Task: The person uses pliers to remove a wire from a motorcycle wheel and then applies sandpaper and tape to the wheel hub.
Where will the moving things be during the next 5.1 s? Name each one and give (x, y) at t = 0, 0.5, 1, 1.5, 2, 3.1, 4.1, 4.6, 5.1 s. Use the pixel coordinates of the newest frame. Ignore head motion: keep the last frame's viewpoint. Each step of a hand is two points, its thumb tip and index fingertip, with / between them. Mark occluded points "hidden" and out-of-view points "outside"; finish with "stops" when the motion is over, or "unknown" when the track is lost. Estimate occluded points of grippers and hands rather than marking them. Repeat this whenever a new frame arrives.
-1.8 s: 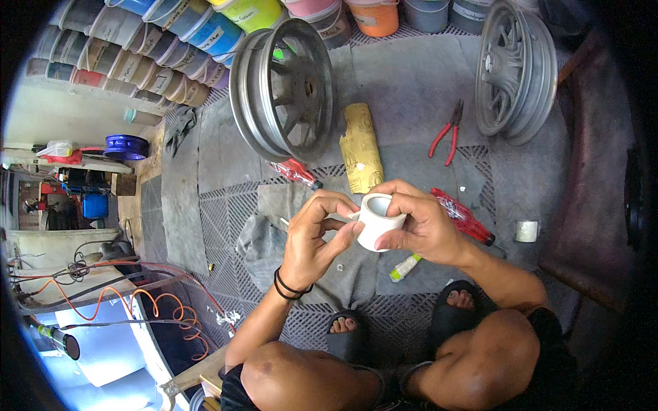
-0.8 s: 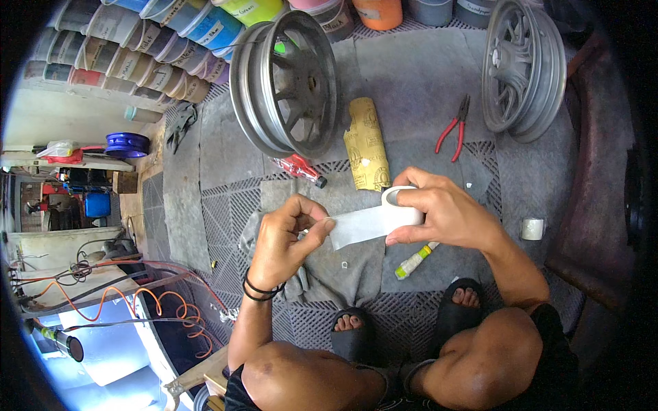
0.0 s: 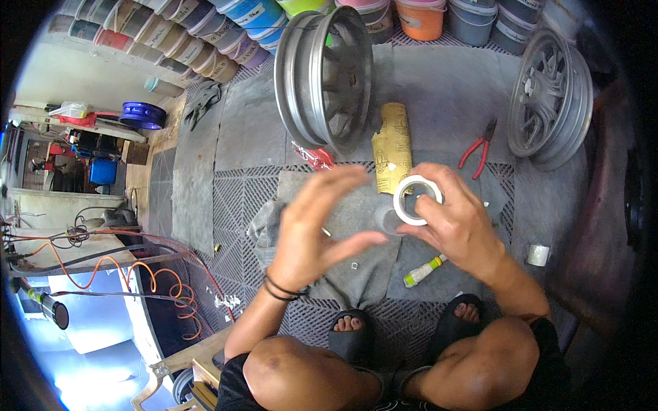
white tape roll: (417, 200) (405, 208) (396, 207) (382, 231) (407, 260) stops
piece of white tape: hidden hidden (358, 223) (312, 209) (303, 210) (300, 210) (377, 178) stops
small rolled piece of yellow sandpaper: hidden hidden hidden hidden (352, 79) (350, 81) (400, 182) hidden hidden
left hand: (374, 229)/(360, 178) (371, 227)/(370, 216) (367, 220)/(364, 211) (311, 201)/(306, 190) (298, 199)/(295, 190) (295, 199)/(289, 188) (379, 190)/(366, 148) (385, 194)/(360, 141) (387, 192)/(357, 139)
right hand: (412, 227)/(423, 205) (392, 246)/(408, 218) (379, 244)/(398, 219) (376, 259)/(382, 240) (362, 80)/(361, 86) (344, 78)/(350, 83) (399, 183)/(396, 180) stops

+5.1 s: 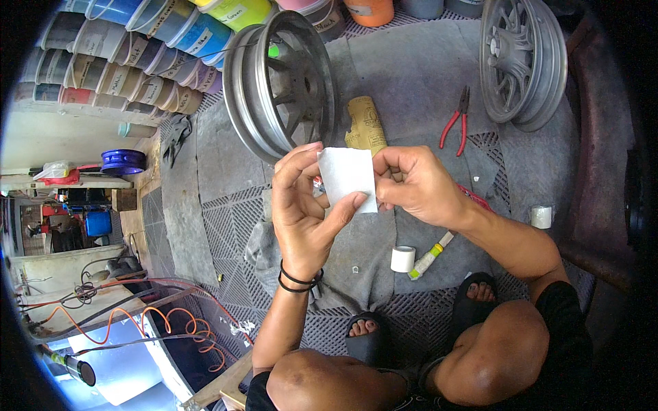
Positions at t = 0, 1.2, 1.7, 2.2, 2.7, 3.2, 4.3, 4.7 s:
piece of white tape: (347, 179) (344, 246) (337, 220) (339, 243) (343, 255) (346, 226) (348, 193) (331, 185)
left hand: (362, 197)/(316, 150) (359, 231)/(328, 213) (367, 241)/(351, 226) (367, 256)/(352, 241) (371, 257)/(351, 236) (370, 265)/(348, 212) (356, 219)/(346, 201) (340, 209)/(330, 191)
right hand: (374, 188)/(370, 186) (375, 199)/(373, 192) (372, 223)/(375, 212) (371, 241)/(372, 226) (375, 246)/(373, 231) (369, 213)/(365, 199) (371, 190)/(346, 185) (368, 191)/(345, 182)

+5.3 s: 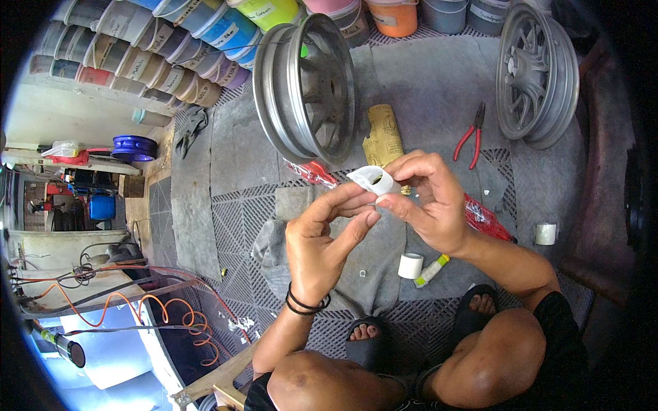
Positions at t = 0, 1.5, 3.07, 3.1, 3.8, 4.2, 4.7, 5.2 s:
piece of white tape: (374, 181) (376, 189) hidden hidden (330, 87) stops
wide silver motorcycle wheel: (304, 90) (304, 90) (327, 84) stops
left hand: (373, 214)/(360, 187) (350, 198)/(347, 185) (302, 107)/(246, 94) stops
right hand: (383, 201)/(393, 174) (386, 206)/(386, 190) (330, 92)/(329, 83) (330, 91)/(329, 83) (333, 89)/(336, 85) (337, 90)/(336, 82) (334, 89)/(329, 80) (333, 86)/(331, 79)

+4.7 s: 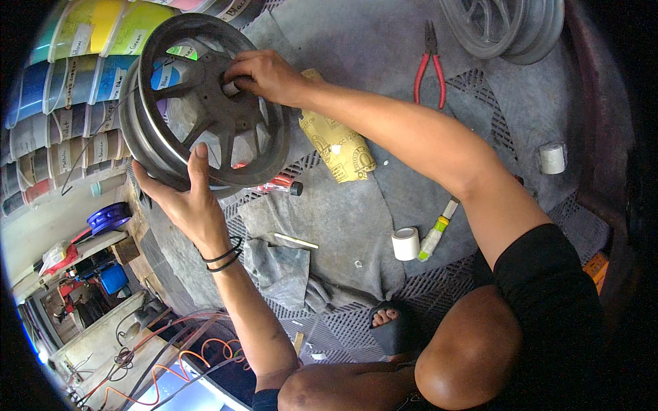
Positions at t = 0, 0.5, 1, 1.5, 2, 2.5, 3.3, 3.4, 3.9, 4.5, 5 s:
wide silver motorcycle wheel: (205, 104) (203, 103) (204, 107) (202, 107) (199, 105) (201, 97) (206, 103) (197, 117) (262, 282) (291, 291) (287, 286)
narrow silver motorcycle wheel: (501, 15) (501, 15) (501, 15) (501, 15) (501, 15) (501, 15) outside outside (521, 26) (413, 276) (385, 245)
left hand: (195, 146)/(139, 159) (195, 147)/(138, 159) (199, 155)/(144, 165) (201, 154)/(142, 166) (205, 153)/(142, 163) (195, 117)/(136, 130) (191, 119)/(153, 137) (176, 125)/(141, 141) (256, 337)/(195, 309) (308, 346)/(252, 333) (311, 341)/(254, 332)
right hand: (236, 85)/(225, 79) (232, 83)/(226, 77) (237, 85)/(235, 78) (236, 94)/(235, 88) (241, 88)/(245, 81) unknown

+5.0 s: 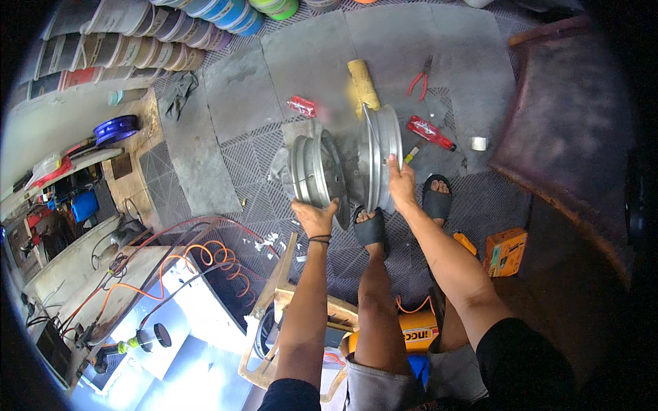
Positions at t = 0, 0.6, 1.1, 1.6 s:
left hand: (336, 202)/(297, 197) (347, 220)/(300, 212) (352, 275)/(329, 265) (347, 282)/(338, 277)
right hand: (393, 156)/(388, 162) (386, 165)/(389, 167) (454, 207)/(460, 196) (614, 254)/(622, 256)

